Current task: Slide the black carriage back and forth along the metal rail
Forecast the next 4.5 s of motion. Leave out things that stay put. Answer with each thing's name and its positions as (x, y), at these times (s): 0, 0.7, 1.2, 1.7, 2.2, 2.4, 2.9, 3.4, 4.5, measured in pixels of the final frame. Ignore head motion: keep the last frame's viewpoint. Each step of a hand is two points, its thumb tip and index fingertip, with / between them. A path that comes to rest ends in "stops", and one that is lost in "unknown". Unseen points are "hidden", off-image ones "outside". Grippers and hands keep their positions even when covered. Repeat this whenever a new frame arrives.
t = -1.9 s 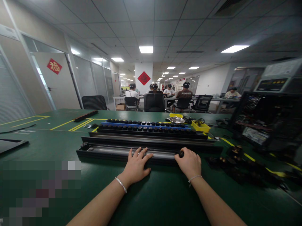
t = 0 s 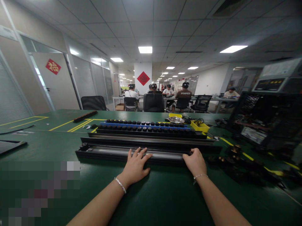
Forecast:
black socket carriage: (192, 153) (202, 156) (206, 157) hidden hidden hidden hidden hidden hidden
black socket carriage: (84, 148) (84, 148) (84, 148) (84, 148) (84, 147) (84, 146) (86, 147) (94, 147) (99, 147)
left hand: (149, 170)/(152, 155) (149, 169)/(152, 155) (147, 166)/(150, 154) (121, 147)/(119, 140) (97, 146)/(89, 143) (96, 147)/(90, 144) (97, 147)/(92, 145) (99, 148)/(95, 145) (103, 146)/(95, 144)
right hand: (187, 154)/(190, 151) (198, 156)/(202, 155) (205, 158)/(203, 154) (202, 151)/(201, 148) (178, 155)/(175, 151) stops

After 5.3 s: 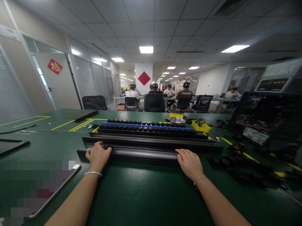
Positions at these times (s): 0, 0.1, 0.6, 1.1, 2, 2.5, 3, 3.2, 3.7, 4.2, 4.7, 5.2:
black socket carriage: (106, 147) (106, 147) (109, 147) (113, 148) (122, 149) (128, 150) (131, 151) (132, 151) (133, 151) (136, 151) (139, 151) (140, 151)
left hand: (109, 147)/(102, 143) (109, 147)/(103, 143) (112, 147)/(107, 143) (116, 148)/(112, 143) (123, 150)/(121, 147) (127, 151)/(125, 148) (127, 152)/(127, 148) (128, 152)/(129, 148) (130, 153)/(131, 148) (132, 155)/(134, 148) (134, 158)/(137, 149) (136, 159)/(139, 149)

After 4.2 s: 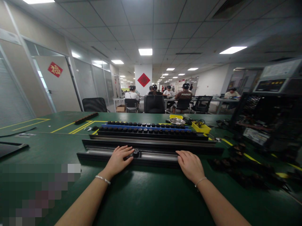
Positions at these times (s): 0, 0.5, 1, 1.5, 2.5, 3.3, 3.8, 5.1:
black socket carriage: (136, 153) (139, 153) (141, 153) (143, 154) (146, 154) (149, 154) (151, 154) (155, 154)
left hand: (132, 157)/(135, 150) (135, 160)/(137, 151) (137, 161)/(139, 151) (139, 163)/(141, 151) (142, 165)/(144, 151) (146, 167)/(148, 152) (148, 168)/(150, 152) (149, 173)/(152, 159)

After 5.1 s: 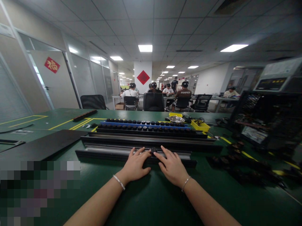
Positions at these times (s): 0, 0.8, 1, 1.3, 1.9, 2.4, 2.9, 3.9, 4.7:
black socket carriage: (154, 152) (156, 151) (157, 152) (160, 151) (165, 152) (168, 152) (174, 151) hidden hidden
left hand: (149, 170)/(152, 156) (150, 170)/(154, 155) (150, 171)/(154, 155) (150, 171)/(153, 155) (149, 171)/(153, 155) (149, 171)/(153, 156) (150, 171)/(154, 155) (156, 166)/(158, 150) (157, 162)/(158, 147)
right hand: (160, 163)/(154, 154) (162, 167)/(152, 154) (162, 165)/(153, 155) (164, 164)/(156, 156) (166, 162)/(161, 156) (164, 161)/(162, 155) (169, 154)/(170, 156) (204, 155)/(200, 151) (170, 132)/(169, 132)

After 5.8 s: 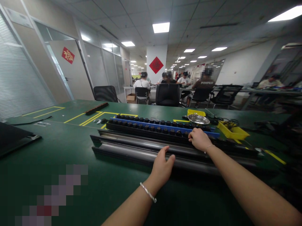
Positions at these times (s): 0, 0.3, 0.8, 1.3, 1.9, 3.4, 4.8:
long black rail filled with sockets: (164, 133) (168, 132) (175, 142) (160, 174) (164, 193) (152, 173) (160, 183)
left hand: (174, 155)/(170, 146) (176, 137)/(176, 137) (165, 136)/(167, 135) (164, 170)/(162, 166) (162, 185)/(161, 186) (161, 172)/(162, 180) (179, 195)/(179, 181)
right hand: (190, 139)/(190, 140) (192, 136)/(192, 137) (197, 150)/(197, 149) (216, 201)/(211, 196) (209, 215)/(203, 212) (194, 184)/(190, 183) (272, 185)/(263, 179)

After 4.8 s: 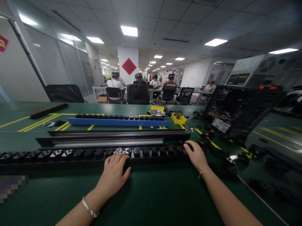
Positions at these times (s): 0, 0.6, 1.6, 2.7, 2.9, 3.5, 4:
black socket carriage: (181, 148) (181, 148) (182, 150) (189, 150) (191, 150) (194, 149) (199, 150)
right hand: (185, 144)/(185, 144) (177, 148)/(177, 146) (179, 148)/(179, 146) (185, 149)/(187, 144) (186, 149)/(188, 144) (189, 149)/(191, 144) (193, 149)/(194, 146)

